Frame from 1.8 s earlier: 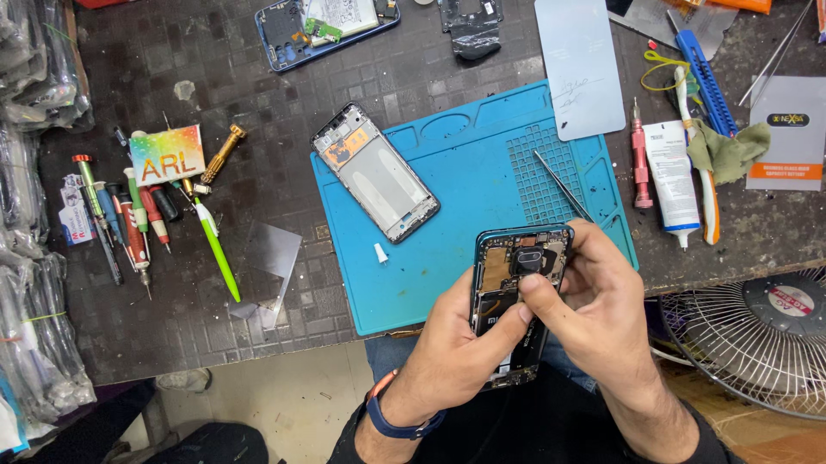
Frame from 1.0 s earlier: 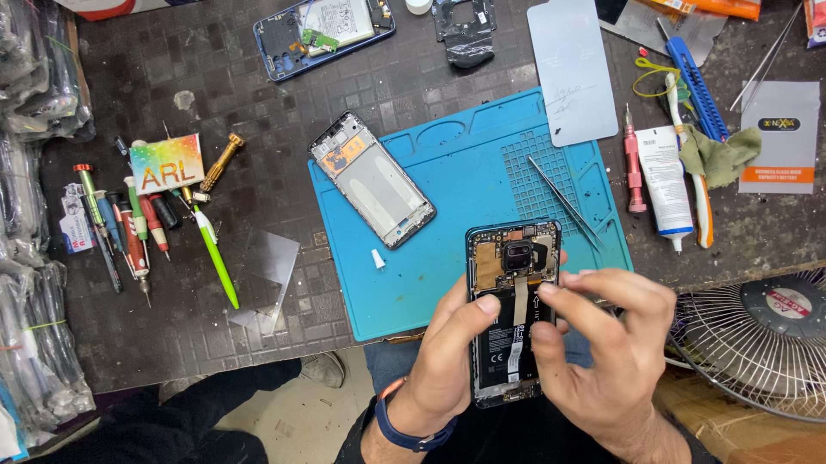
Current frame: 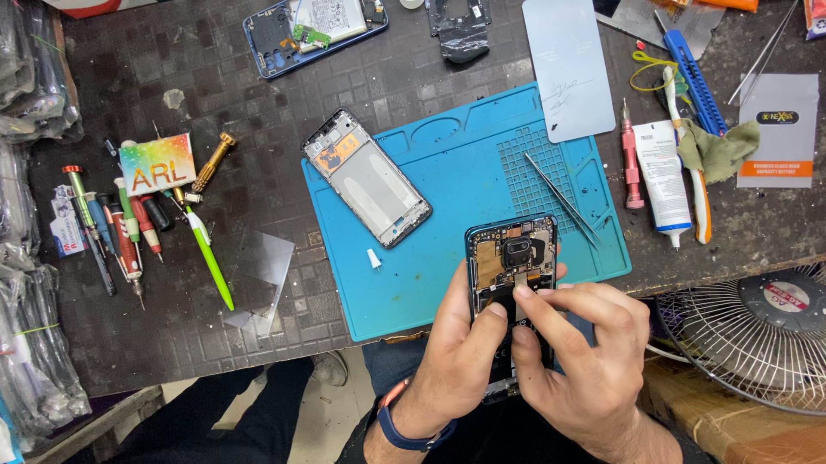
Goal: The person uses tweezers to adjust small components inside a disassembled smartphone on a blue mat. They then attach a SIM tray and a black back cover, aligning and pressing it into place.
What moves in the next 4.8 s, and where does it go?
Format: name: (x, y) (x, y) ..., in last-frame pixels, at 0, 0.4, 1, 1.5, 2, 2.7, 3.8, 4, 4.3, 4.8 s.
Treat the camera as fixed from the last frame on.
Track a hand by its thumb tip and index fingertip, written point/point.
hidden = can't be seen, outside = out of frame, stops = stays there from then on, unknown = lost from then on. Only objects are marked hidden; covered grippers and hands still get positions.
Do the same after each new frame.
teal smartphone with open back: (511, 299) (511, 293) (516, 282) (518, 284) (525, 292) (528, 291) (518, 289) (512, 287) (492, 296) (488, 289)
left hand: (498, 302)/(519, 247) (502, 304)/(524, 251) (511, 305)/(528, 253) (512, 307)/(530, 260) (519, 323)/(529, 268) (520, 323)/(539, 271) (509, 323)/(528, 266) (503, 317)/(528, 266) (481, 314)/(484, 233) (492, 322)/(472, 234)
right hand: (516, 319)/(524, 290) (518, 315)/(520, 283) (521, 319)/(510, 288) (524, 310)/(515, 290) (542, 314)/(526, 305) (544, 315)/(528, 298) (547, 317)/(523, 295) (542, 324)/(517, 293) (509, 385)/(520, 323) (525, 350)/(521, 321)

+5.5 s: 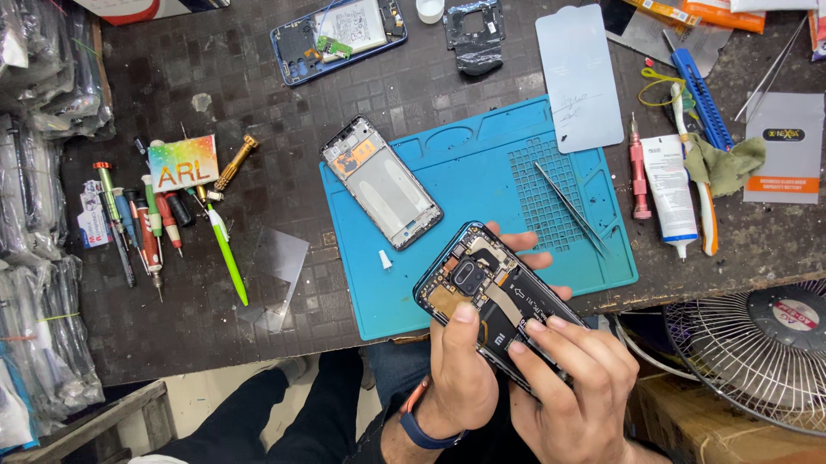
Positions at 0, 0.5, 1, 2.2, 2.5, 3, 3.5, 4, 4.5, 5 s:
teal smartphone with open back: (501, 307) (500, 310) (468, 352) (500, 203) (501, 211) (495, 215) (491, 216) (492, 218) (494, 218) (498, 228)
left hand: (464, 299)/(492, 229) (386, 330)/(484, 242) (452, 346)/(462, 285) (500, 168)/(498, 159) (500, 178)/(502, 171) (493, 184)/(496, 174) (490, 184)/(495, 180) (491, 190)/(496, 183) (494, 191)/(498, 180) (497, 211)/(491, 180)
right hand: (514, 353)/(515, 344) (512, 352)/(522, 350) (519, 371)/(538, 368) (521, 234)/(534, 181) (525, 238)/(535, 191) (523, 242)/(531, 196) (521, 243)/(526, 196) (525, 244)/(529, 200) (522, 245)/(533, 202) (513, 249)/(544, 219)

